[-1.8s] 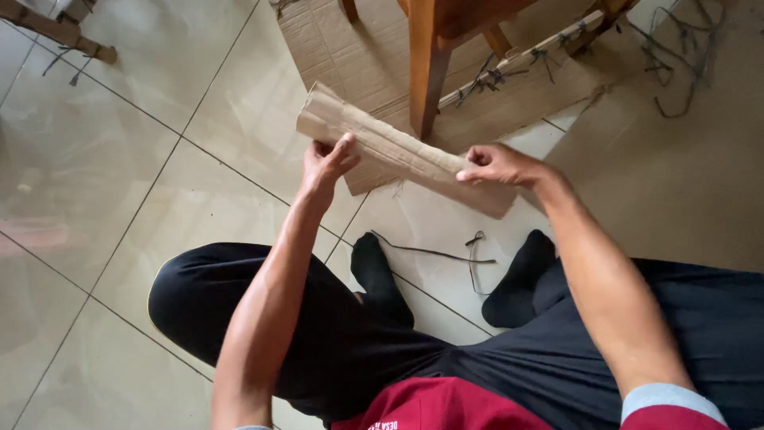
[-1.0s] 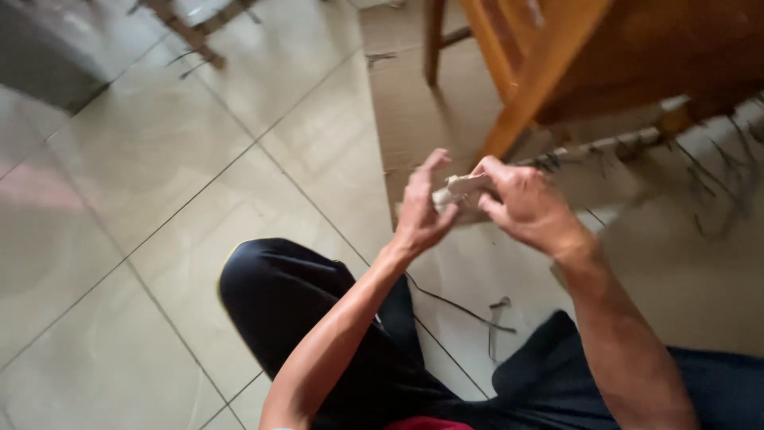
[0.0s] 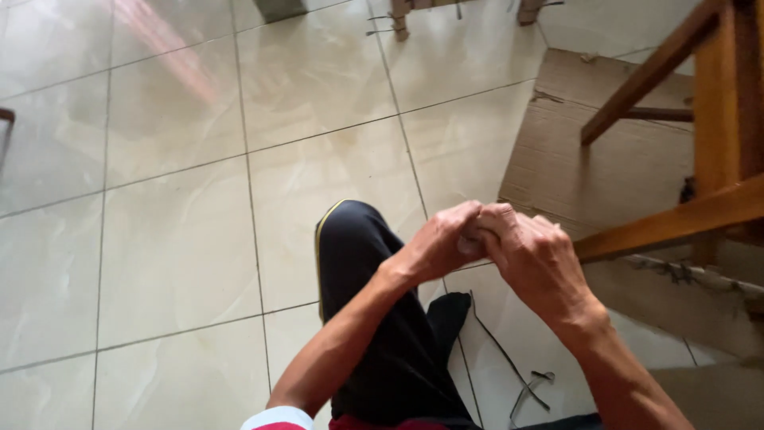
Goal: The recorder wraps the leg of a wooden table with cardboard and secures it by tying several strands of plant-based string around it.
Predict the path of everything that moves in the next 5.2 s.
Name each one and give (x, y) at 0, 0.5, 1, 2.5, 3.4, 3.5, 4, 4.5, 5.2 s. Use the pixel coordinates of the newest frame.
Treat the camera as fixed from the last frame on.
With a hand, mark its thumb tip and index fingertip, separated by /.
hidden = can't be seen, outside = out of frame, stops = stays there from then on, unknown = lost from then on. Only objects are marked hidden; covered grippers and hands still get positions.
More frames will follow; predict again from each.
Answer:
folded brown cardboard strip: (472, 242) (410, 165) (406, 179) (417, 174) (424, 174) stops
left hand: (483, 248)/(485, 216) (422, 190)/(424, 174) (419, 200)/(416, 177) (417, 193)/(414, 192) (417, 189)/(416, 190) stops
right hand: (478, 231)/(486, 222) (410, 190)/(405, 169) (401, 192)/(390, 173) (415, 182)/(416, 144) (425, 179)/(429, 156) stops

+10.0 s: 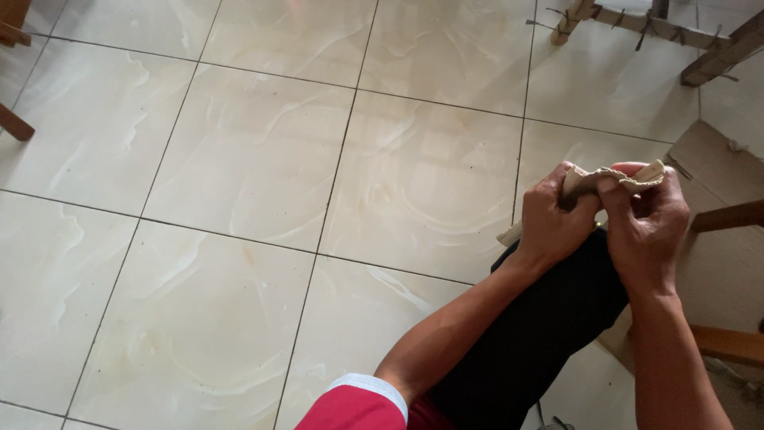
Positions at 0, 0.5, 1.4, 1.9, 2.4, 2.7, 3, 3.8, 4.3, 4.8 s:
folded brown cardboard strip: (606, 178) (607, 177) (605, 177) (607, 176) (609, 177) (629, 184) (675, 174) (443, 115) (441, 101) (491, 156)
left hand: (595, 194)/(589, 194) (597, 193)/(591, 194) (593, 193)/(587, 194) (595, 192)/(587, 195) (598, 193)/(592, 194) (620, 203)/(609, 195) (665, 204)/(657, 151) (439, 134)/(430, 107) (422, 109)/(418, 87) (481, 122)/(473, 111)
right hand: (605, 184)/(617, 173) (608, 185)/(618, 172) (604, 182)/(615, 173) (603, 182)/(616, 173) (605, 182)/(617, 173) (637, 181)/(648, 176) (662, 173)/(631, 187) (445, 129)/(451, 110) (437, 114)/(447, 92) (501, 126)/(516, 118)

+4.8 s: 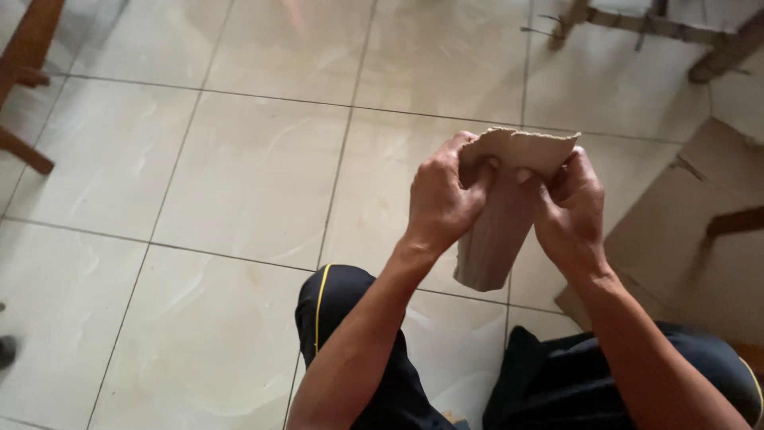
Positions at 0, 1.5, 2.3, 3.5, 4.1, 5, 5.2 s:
folded brown cardboard strip: (507, 203) outside outside outside outside outside outside
left hand: (495, 167)/(485, 154) outside outside outside outside outside outside
right hand: (518, 171)/(536, 161) outside outside outside outside outside outside

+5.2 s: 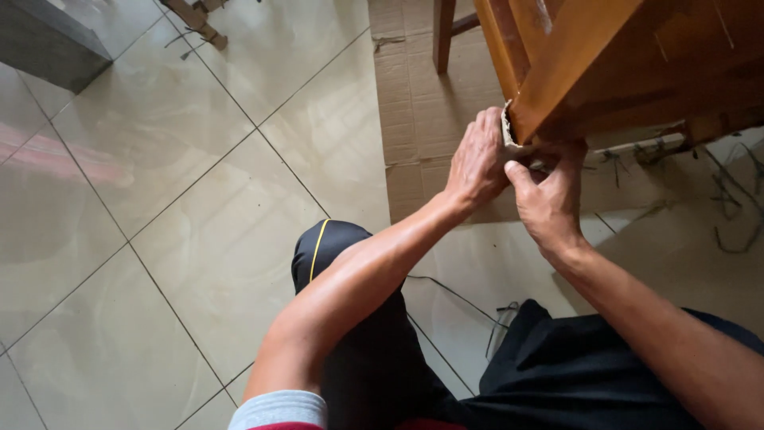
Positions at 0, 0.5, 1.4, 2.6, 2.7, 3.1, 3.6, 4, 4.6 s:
folded brown cardboard strip: (512, 146) (513, 145) (516, 173) stops
short dark fiber string: (499, 320) (499, 320) (499, 320) (518, 262) (524, 249) (556, 195) (544, 194) (535, 193) (523, 192)
left hand: (522, 158)/(507, 120) (529, 153)/(509, 121) (532, 167)/(512, 121) (531, 166)/(516, 125) (531, 169)/(514, 119) (543, 166)/(515, 114) (489, 159)/(531, 111) (500, 140)/(504, 139) (498, 143)/(489, 155)
right hand: (510, 163)/(545, 137) (511, 165)/(541, 140) (535, 271)/(530, 267) (512, 254)/(510, 253) (520, 246)/(517, 247) (549, 162)/(542, 157) (543, 153)/(538, 146) (549, 151)/(543, 144) (557, 167)/(560, 151)

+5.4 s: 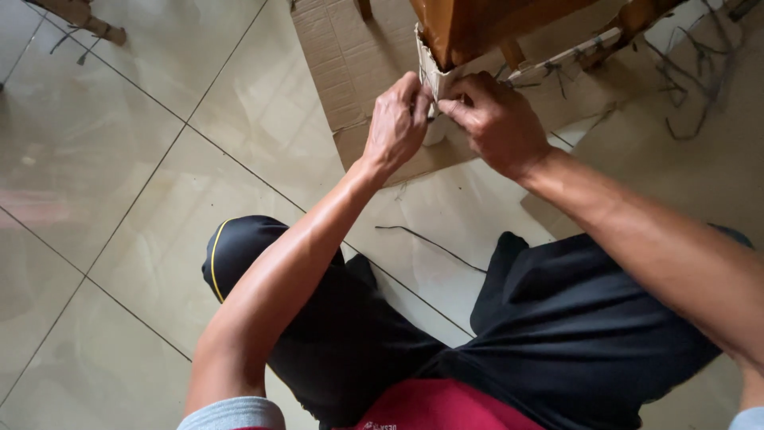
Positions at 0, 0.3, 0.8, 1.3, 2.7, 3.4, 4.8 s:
short dark fiber string: (431, 105) (431, 100) (439, 100) (432, 107) (448, 102) (456, 91) (457, 94)
left hand: (426, 89)/(415, 104) (428, 107)/(422, 113) (446, 136)/(443, 139) (462, 148)/(450, 149) (439, 95)/(438, 97) (413, 86)/(414, 94) (438, 99)/(432, 98)
right hand: (468, 111)/(445, 97) (461, 117)/(434, 95) (444, 105)/(443, 93) (446, 114)/(430, 102) (451, 102)/(454, 104) (490, 93)/(482, 85) (468, 106)/(468, 103)

